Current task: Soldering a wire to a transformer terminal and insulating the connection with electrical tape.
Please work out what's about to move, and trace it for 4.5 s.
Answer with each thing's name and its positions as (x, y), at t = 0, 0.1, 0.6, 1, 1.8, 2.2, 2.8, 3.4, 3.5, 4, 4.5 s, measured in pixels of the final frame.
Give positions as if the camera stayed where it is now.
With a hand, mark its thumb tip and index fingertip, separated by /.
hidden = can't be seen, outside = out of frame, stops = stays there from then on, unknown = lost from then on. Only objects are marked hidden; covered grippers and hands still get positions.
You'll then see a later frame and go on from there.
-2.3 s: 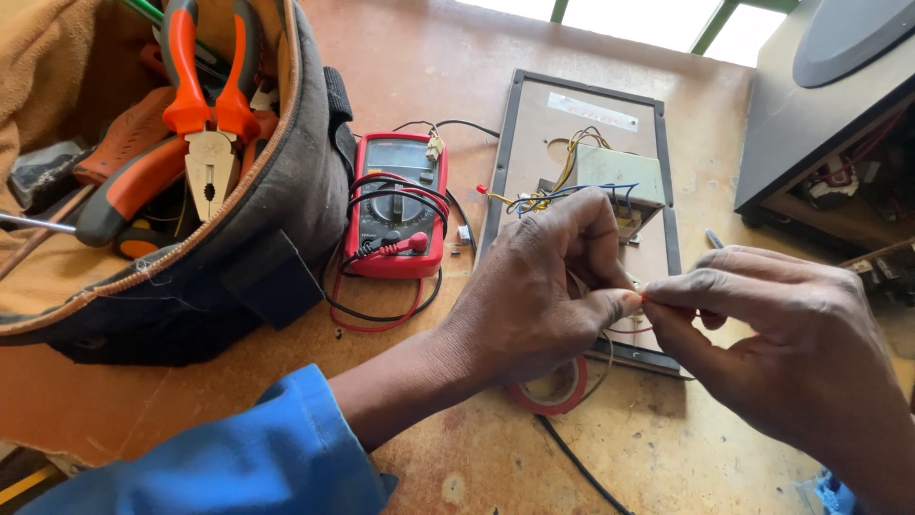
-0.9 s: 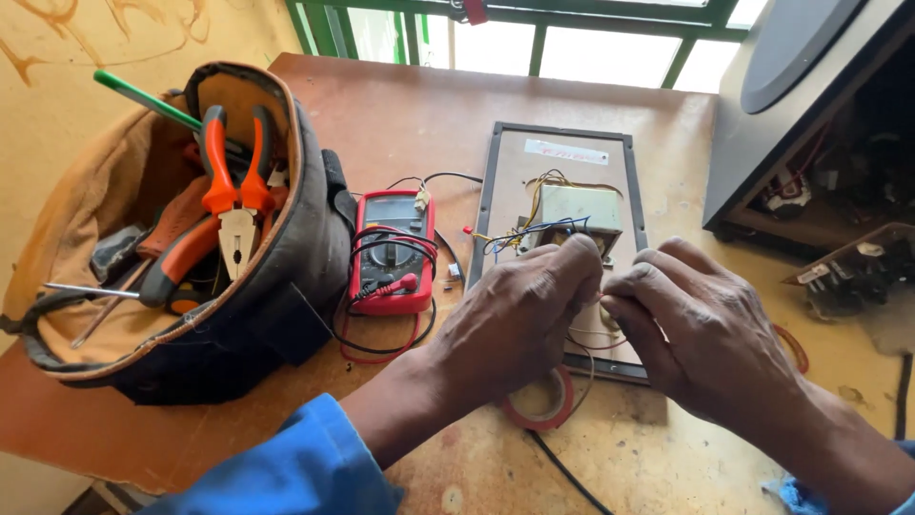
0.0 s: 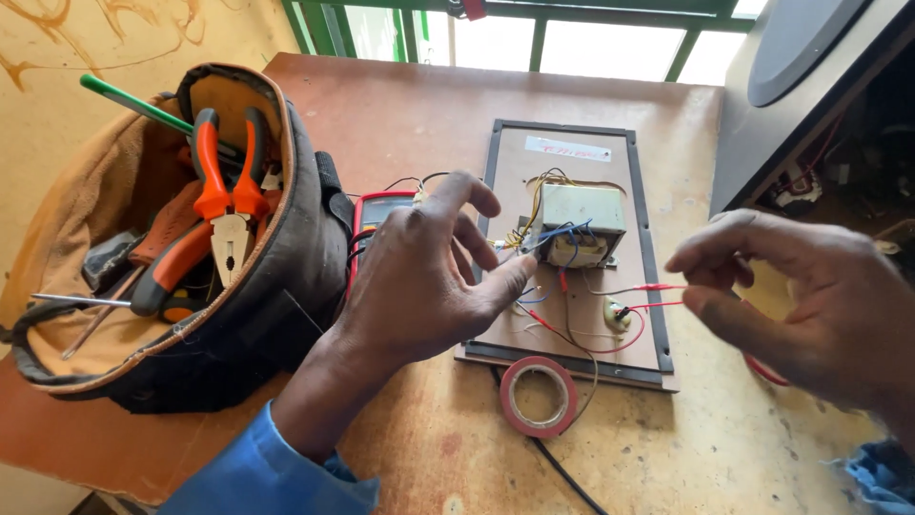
thin red spliced wire: (666, 288) (668, 287) (663, 307) (611, 343) (611, 343) (611, 343) (611, 343) (611, 343) (611, 343) (611, 343) hidden
thin brown wire: (592, 362) (592, 362) (592, 362) (592, 362) (592, 362) (592, 362) (603, 338) (597, 326) (596, 318) (579, 263) (576, 315)
left hand: (532, 268)/(499, 226) (519, 268)/(503, 241) (559, 270)/(539, 279) (533, 333)/(519, 343) (523, 337)/(542, 325) (521, 326)/(529, 329) (574, 331)/(554, 339) (582, 318)/(547, 350) (584, 310)/(564, 335) (566, 266)/(570, 264) (538, 302)/(524, 324)
right hand: (683, 299)/(673, 282) (693, 295)/(684, 291) (691, 316)/(655, 296) (624, 328)/(592, 310) (612, 314)/(569, 313) (627, 394)/(590, 356) (624, 380)/(625, 366) (583, 332)/(607, 340) (573, 328)/(593, 335) (586, 296)/(593, 272) (595, 336)/(590, 318)

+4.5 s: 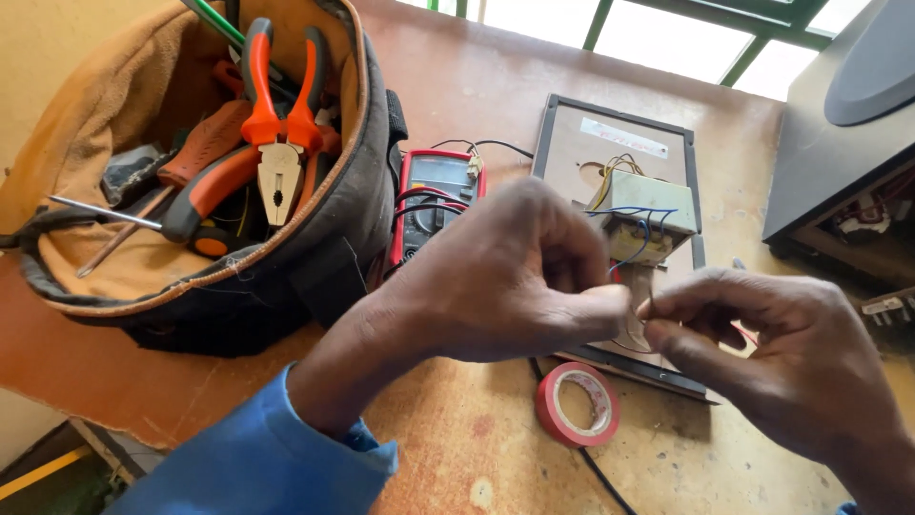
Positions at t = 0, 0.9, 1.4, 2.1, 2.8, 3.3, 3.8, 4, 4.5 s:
blue transformer wires: (632, 213) (628, 152) (685, 137) (622, 133) stops
thin brown wire: (638, 315) (600, 316) (602, 321) (604, 321) (602, 310) (596, 297) (595, 296) (598, 296) (588, 278)
left hand: (621, 296)/(598, 317) (613, 240)/(601, 121) (728, 148)/(690, 100) (706, 27)/(678, 9) (569, 310)/(553, 310) (578, 291)/(567, 309) (583, 294)/(582, 312) (587, 291)/(588, 308) (581, 292)/(600, 297)
right hand: (645, 339)/(640, 319) (605, 339)/(607, 343) (605, 342)/(613, 348) (607, 343)/(613, 346) (605, 331)/(612, 332) (595, 314)/(606, 327) (594, 313)/(604, 334) (596, 316)/(602, 332) (604, 304)/(593, 287)

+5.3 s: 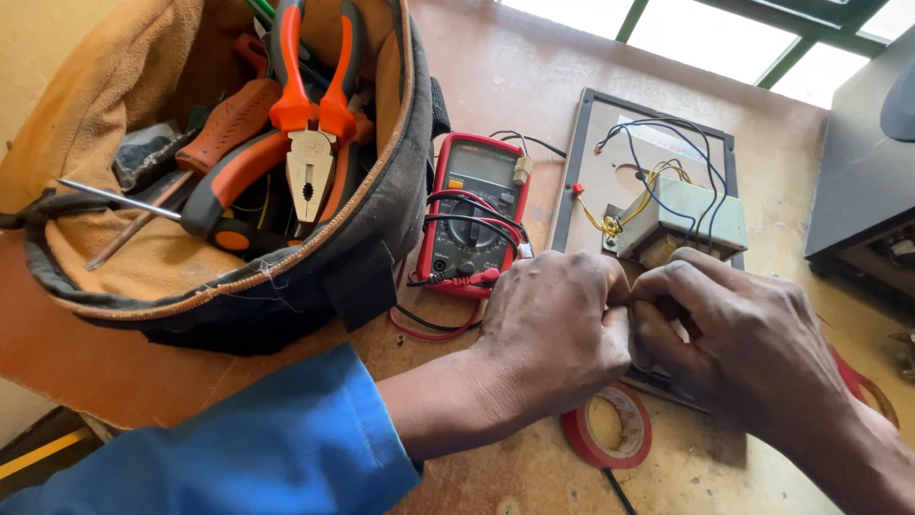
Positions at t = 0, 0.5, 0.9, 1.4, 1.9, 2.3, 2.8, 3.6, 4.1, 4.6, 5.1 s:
thin brown wire: (629, 302) (627, 306) (630, 303) (635, 296) (635, 297) (633, 300) (635, 300) (622, 299) (616, 310) (614, 337) (635, 367)
left hand: (623, 312)/(618, 325) (617, 313)/(620, 323) (620, 313)/(625, 324) (619, 307)/(605, 318) (622, 308)/(630, 312) (620, 311)/(624, 312) (621, 309)/(632, 301) (623, 308)/(621, 302) (605, 313)/(609, 309) (617, 315)/(614, 307) (670, 307)/(669, 294)
right hand: (638, 311)/(639, 303) (659, 314)/(651, 306) (647, 332)/(643, 314) (648, 300)/(654, 345) (654, 315)/(642, 300) (636, 314)/(647, 307) (671, 288)/(655, 295) (637, 297)/(636, 303) (639, 296)/(651, 330) (797, 290)/(763, 324) outside

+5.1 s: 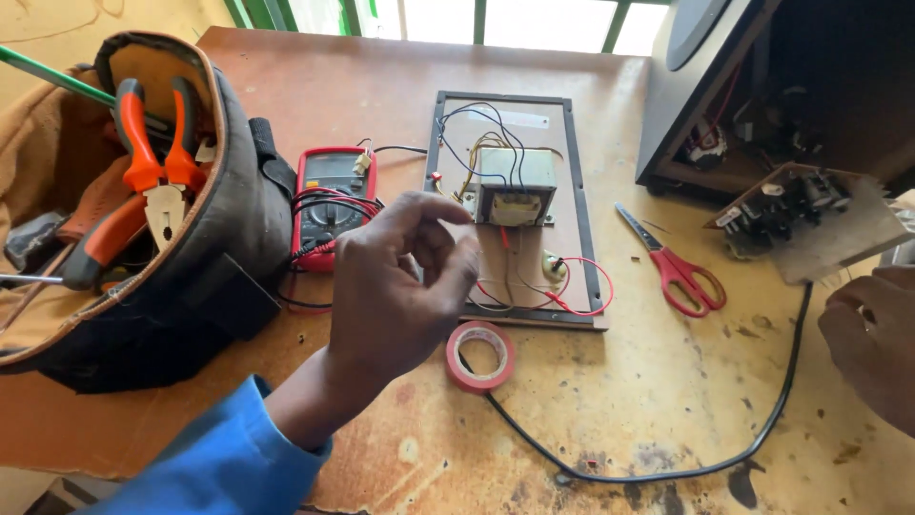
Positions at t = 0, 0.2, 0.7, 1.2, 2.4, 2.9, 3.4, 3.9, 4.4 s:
thin brown wire: (500, 308) (500, 308) (500, 308) (491, 268) (487, 275) (487, 274) (478, 257) stops
left hand: (469, 241)/(464, 231) (448, 230)/(449, 245) (469, 270)/(470, 286) (452, 249)/(457, 230) (474, 261)/(475, 260) (471, 264)/(474, 262) (480, 260)/(485, 255) (483, 261)/(486, 256) (464, 266)/(468, 262)
right hand: (839, 302)/(839, 319) (808, 299)/(829, 317) (503, 282)/(499, 278) (496, 290)/(505, 297) (504, 287)/(504, 293) (504, 286)/(504, 290) (486, 259)/(477, 247) (480, 274)/(479, 257) (495, 255)/(487, 257)

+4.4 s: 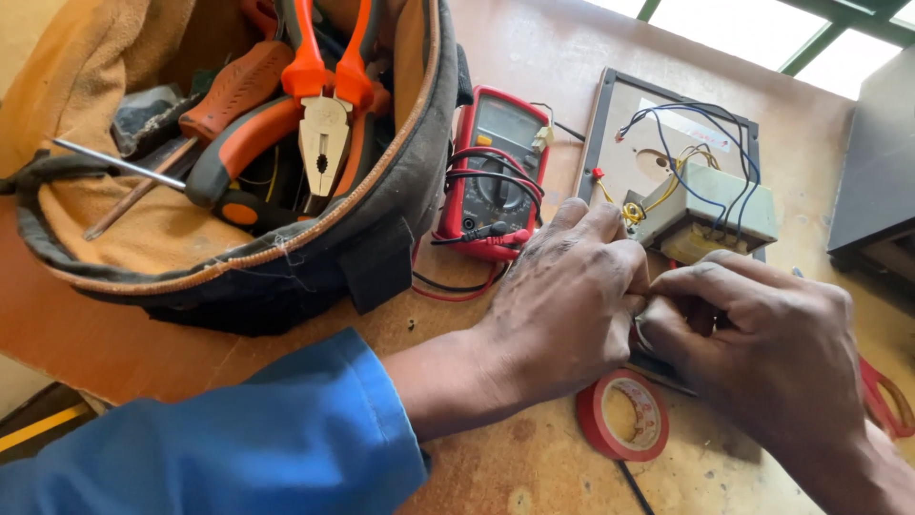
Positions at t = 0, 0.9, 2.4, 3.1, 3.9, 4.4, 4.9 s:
thin brown wire: (643, 300) (657, 300) (662, 368) (667, 374) (639, 328) (677, 313) (672, 319)
left hand: (625, 303)/(629, 299) (636, 306)/(643, 320) (639, 289)/(635, 297) (640, 297)/(628, 299) (643, 281)/(641, 270) (666, 293)/(662, 301) (669, 299)/(645, 298)
right hand: (666, 300)/(653, 299) (684, 305)/(671, 282) (650, 298)/(658, 277) (711, 276)/(706, 279) (636, 334)/(644, 343) (676, 326)/(684, 319) (666, 328)/(671, 322)

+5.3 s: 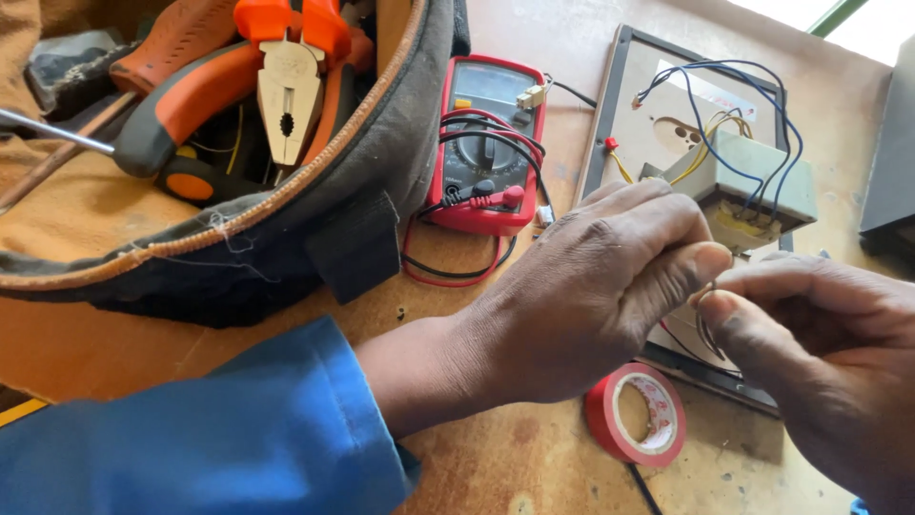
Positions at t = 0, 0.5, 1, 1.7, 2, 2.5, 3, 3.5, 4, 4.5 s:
thin brown wire: (705, 308) (706, 298) (702, 299) (713, 280) (716, 291) (787, 278) (714, 275) (687, 272) (679, 270) (677, 269)
left hand: (720, 259)/(687, 279) (712, 257)/(709, 268) (716, 265)/(714, 278) (700, 271)/(706, 285) (706, 272)/(709, 286) (651, 269)/(658, 265) (663, 250)/(661, 262) (669, 255)/(672, 271) (679, 267)/(679, 278) (678, 272)/(677, 282)
right hand: (710, 304)/(707, 301) (716, 295)/(713, 297) (717, 301)/(717, 297) (704, 301)/(736, 270) (715, 304)/(737, 288) (815, 248)/(810, 250) (726, 292)/(758, 271) (699, 285)/(726, 269) (691, 284)/(697, 268) (683, 284)/(687, 263)

